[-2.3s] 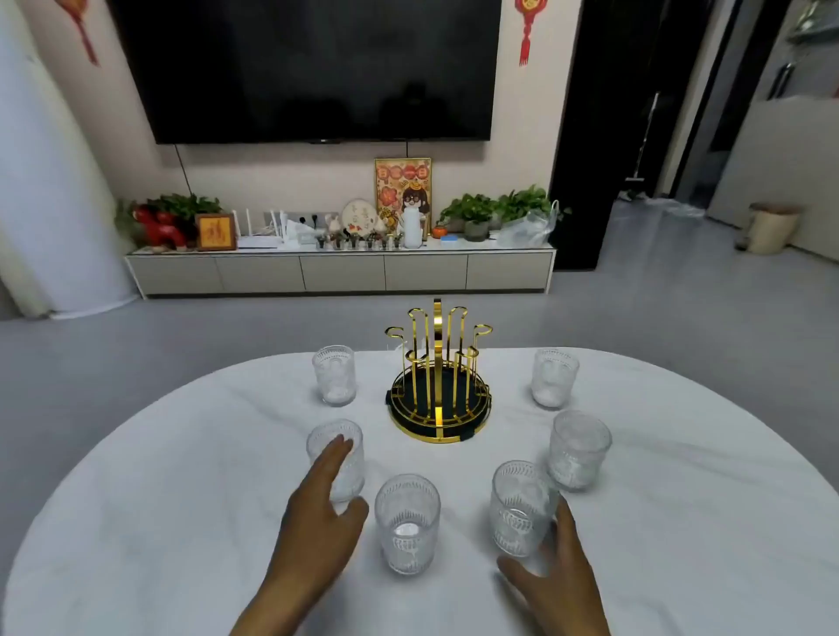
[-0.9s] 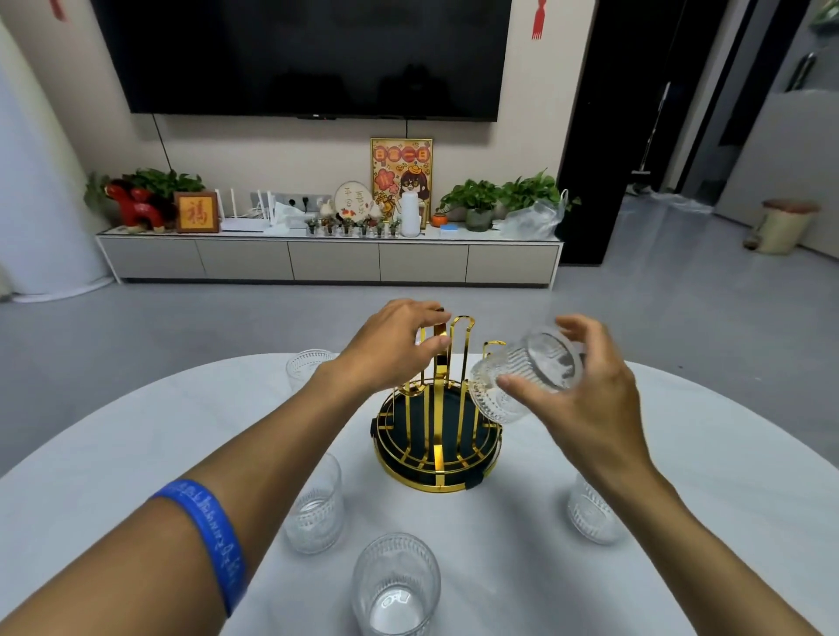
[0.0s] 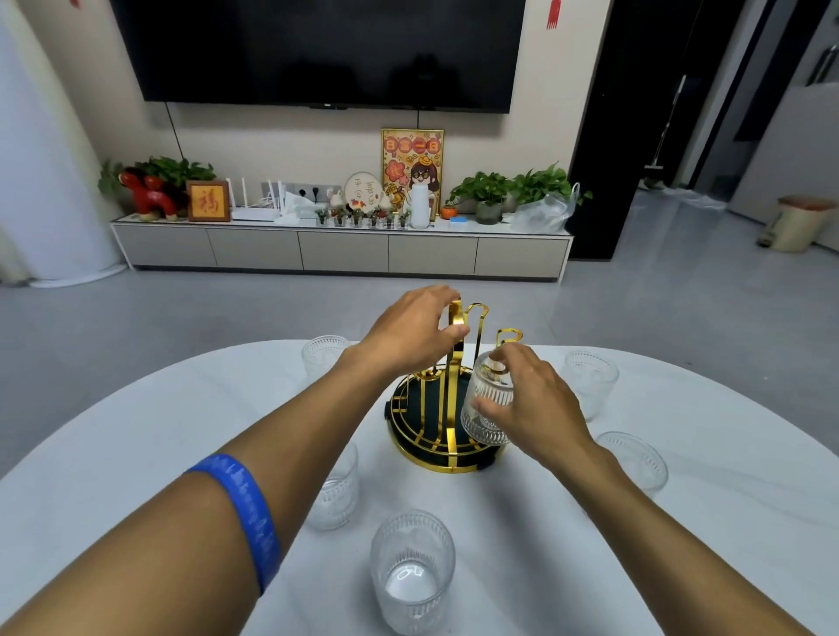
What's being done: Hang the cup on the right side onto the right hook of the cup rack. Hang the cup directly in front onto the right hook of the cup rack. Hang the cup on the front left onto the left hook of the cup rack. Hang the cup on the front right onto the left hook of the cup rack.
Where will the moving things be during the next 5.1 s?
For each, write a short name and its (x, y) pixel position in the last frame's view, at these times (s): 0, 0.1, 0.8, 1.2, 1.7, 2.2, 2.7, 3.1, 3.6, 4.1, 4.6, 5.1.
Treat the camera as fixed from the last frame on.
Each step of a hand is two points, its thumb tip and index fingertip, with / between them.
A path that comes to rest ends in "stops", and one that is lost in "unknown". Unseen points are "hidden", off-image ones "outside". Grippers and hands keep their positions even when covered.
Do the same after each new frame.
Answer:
clear ribbed glass cup: (412, 572) (412, 572) (479, 506) (589, 307) (518, 346) stops
clear ribbed glass cup: (330, 486) (330, 486) (330, 486) (330, 486) (330, 486) (330, 486) (330, 486) (344, 463) (408, 353) (423, 400) stops
clear ribbed glass cup: (629, 469) (629, 469) (629, 469) (629, 469) (629, 469) (629, 469) (629, 469) (629, 469) (629, 469) (629, 469) (629, 469) (586, 494)
left hand: (467, 324)/(460, 289) (465, 353)/(457, 312) (527, 560)/(507, 458) (468, 306)/(468, 288) (469, 303)/(466, 285) (436, 315)/(424, 289) (265, 476)/(284, 480) (311, 450)/(334, 451) (438, 355)/(411, 306) (449, 405)/(433, 361) (502, 464)/(496, 400) (510, 495)/(510, 459)
right hand: (472, 404)/(490, 362) (480, 407)/(499, 361) (507, 474)/(460, 503) (575, 299)/(609, 270) (509, 363)/(514, 315) (549, 386)/(553, 328) (291, 502)/(322, 414) (321, 485)/(358, 418) (455, 337)/(450, 300) (476, 355)/(450, 301) (579, 463)/(608, 405) (573, 473)/(601, 447)

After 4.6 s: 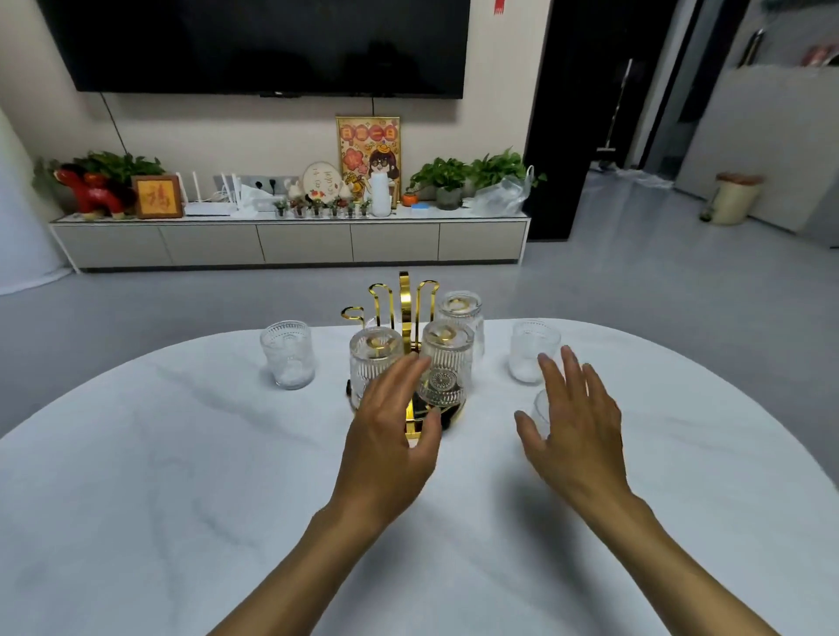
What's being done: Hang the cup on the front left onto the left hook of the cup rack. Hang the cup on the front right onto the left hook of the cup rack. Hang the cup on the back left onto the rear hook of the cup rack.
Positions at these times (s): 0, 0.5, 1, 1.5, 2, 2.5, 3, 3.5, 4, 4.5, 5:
clear ribbed glass cup: (551, 413) (524, 439) (364, 321) (335, 288) (344, 329) (347, 337) stops
clear ribbed glass cup: (288, 354) (288, 354) (288, 354) (288, 354) (288, 354) (288, 354) (287, 353) (234, 266) (357, 248) (380, 296) (383, 303)
left hand: (446, 417)/(438, 361) (450, 441)/(451, 411) (329, 299)/(341, 305) (352, 283)/(318, 249) (361, 325)/(355, 296) (294, 368)/(279, 321) (314, 367)/(277, 357) (241, 268)/(206, 265) (378, 246)/(341, 207) (390, 302)/(382, 262) (394, 305)/(375, 265)
right hand: (520, 415)/(543, 362) (511, 421)/(539, 399) (389, 309)/(387, 293) (415, 286)/(408, 286) (398, 282)/(397, 271) (393, 304)/(392, 277) (361, 403)/(357, 369) (404, 284)/(406, 282) (390, 293)/(402, 283) (393, 292)/(402, 281) (406, 282)/(406, 287)

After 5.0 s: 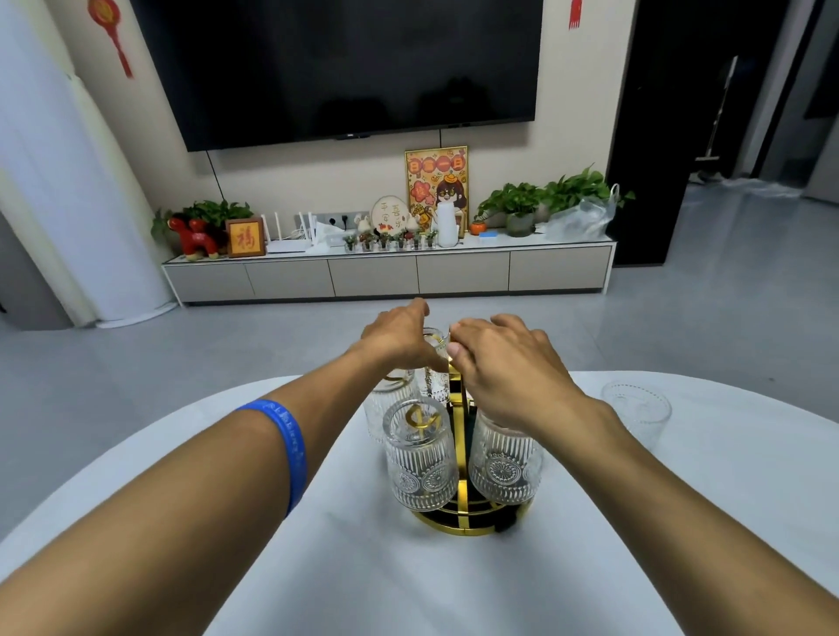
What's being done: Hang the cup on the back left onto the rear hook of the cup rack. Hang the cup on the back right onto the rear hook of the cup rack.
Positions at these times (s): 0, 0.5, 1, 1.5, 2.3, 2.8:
clear ribbed glass cup: (633, 416) (633, 416) (626, 422) (633, 350) (495, 322) (492, 354)
left hand: (445, 362)/(425, 313) (467, 349)/(483, 330) (460, 362)/(466, 330) stops
right hand: (454, 343)/(456, 347) (627, 431)/(674, 403) (596, 448)/(632, 416) (621, 360)/(650, 345) (467, 330)/(490, 283) (474, 362)/(488, 312)

